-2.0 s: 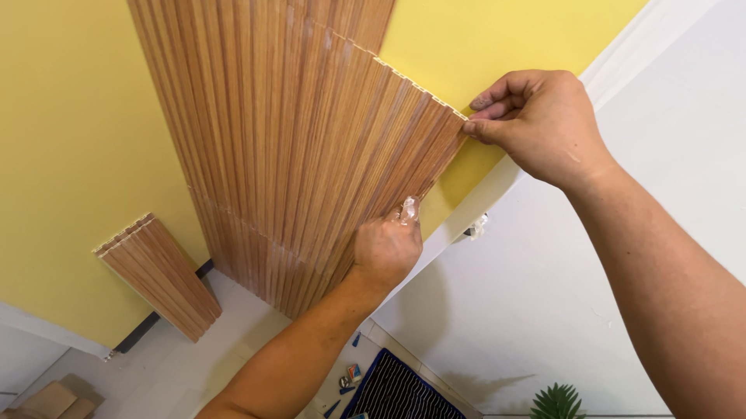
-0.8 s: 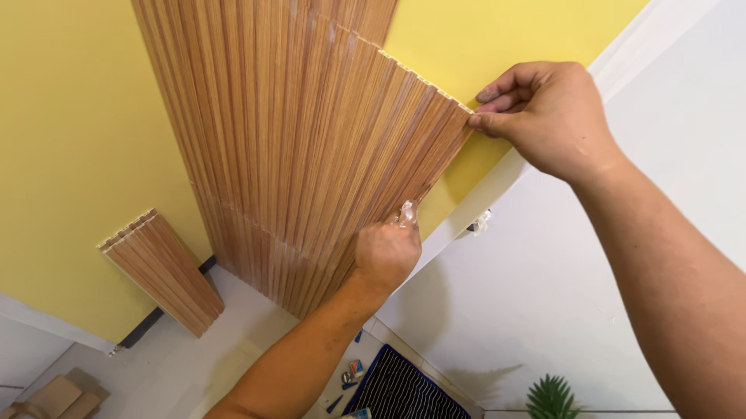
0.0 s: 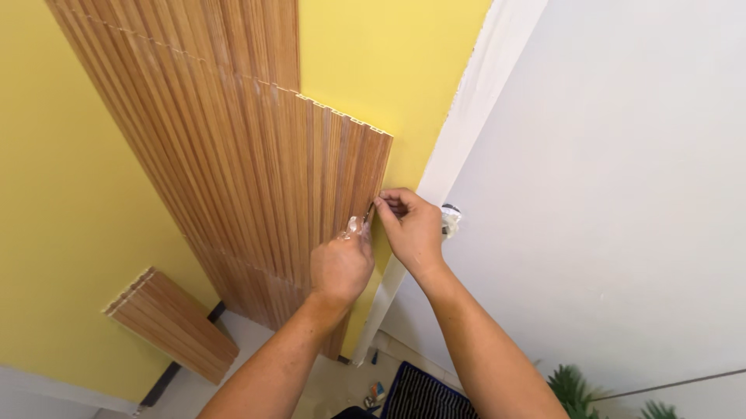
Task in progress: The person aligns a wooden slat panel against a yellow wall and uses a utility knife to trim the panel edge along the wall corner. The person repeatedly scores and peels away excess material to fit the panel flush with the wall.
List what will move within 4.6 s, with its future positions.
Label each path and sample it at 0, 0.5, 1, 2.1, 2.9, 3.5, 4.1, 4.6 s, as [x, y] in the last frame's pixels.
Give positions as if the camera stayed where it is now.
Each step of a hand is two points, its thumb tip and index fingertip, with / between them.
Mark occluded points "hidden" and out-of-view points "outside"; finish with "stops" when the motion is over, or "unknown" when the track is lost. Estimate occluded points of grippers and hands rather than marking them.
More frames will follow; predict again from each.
right hand: [380, 202]/[382, 198] [381, 203]/[385, 198] [385, 199]/[390, 196] [380, 174]/[388, 179] [382, 170]/[389, 172] stops

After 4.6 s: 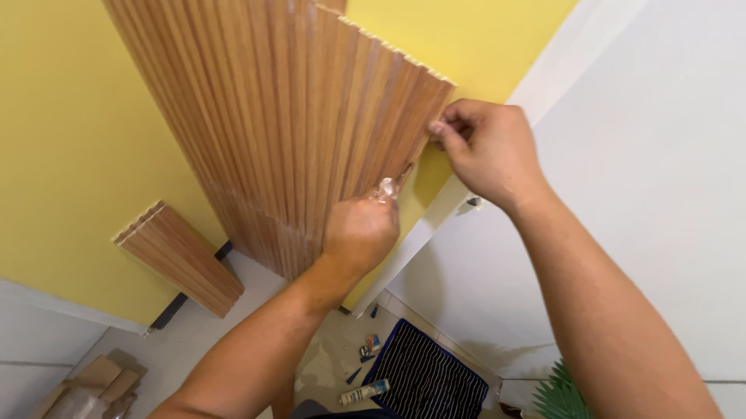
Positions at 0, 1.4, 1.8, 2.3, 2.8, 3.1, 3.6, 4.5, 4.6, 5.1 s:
utility knife: [393, 186] [397, 185] [405, 179] [406, 175] [404, 177] [404, 176] [405, 174] [399, 183] stops

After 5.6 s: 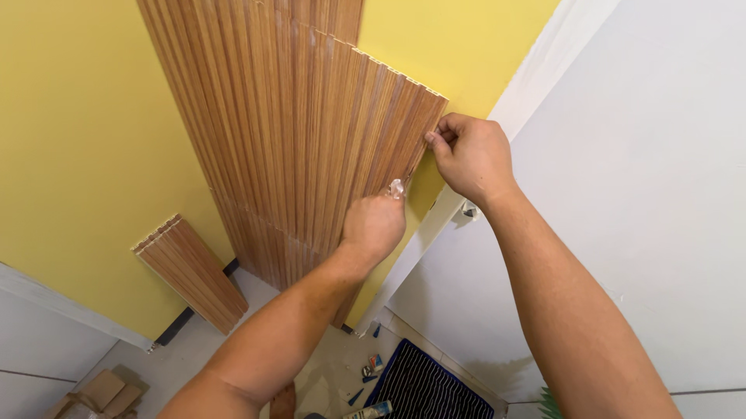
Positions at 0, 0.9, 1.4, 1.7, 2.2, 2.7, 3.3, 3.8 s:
utility knife: [399, 187] [404, 181] [403, 182] [407, 182] [409, 184] [414, 180] [412, 185] [411, 187]
left hand: [398, 196]/[392, 207] [398, 197]/[396, 200] [398, 194]/[398, 193] [400, 191]/[402, 187] [404, 193]/[408, 188] [408, 195]/[406, 200] [405, 200]/[405, 201] [404, 199]/[408, 191]
right hand: [430, 137]/[439, 143] [434, 138]/[441, 143] [429, 152]/[436, 144] [430, 153]/[440, 133] stops

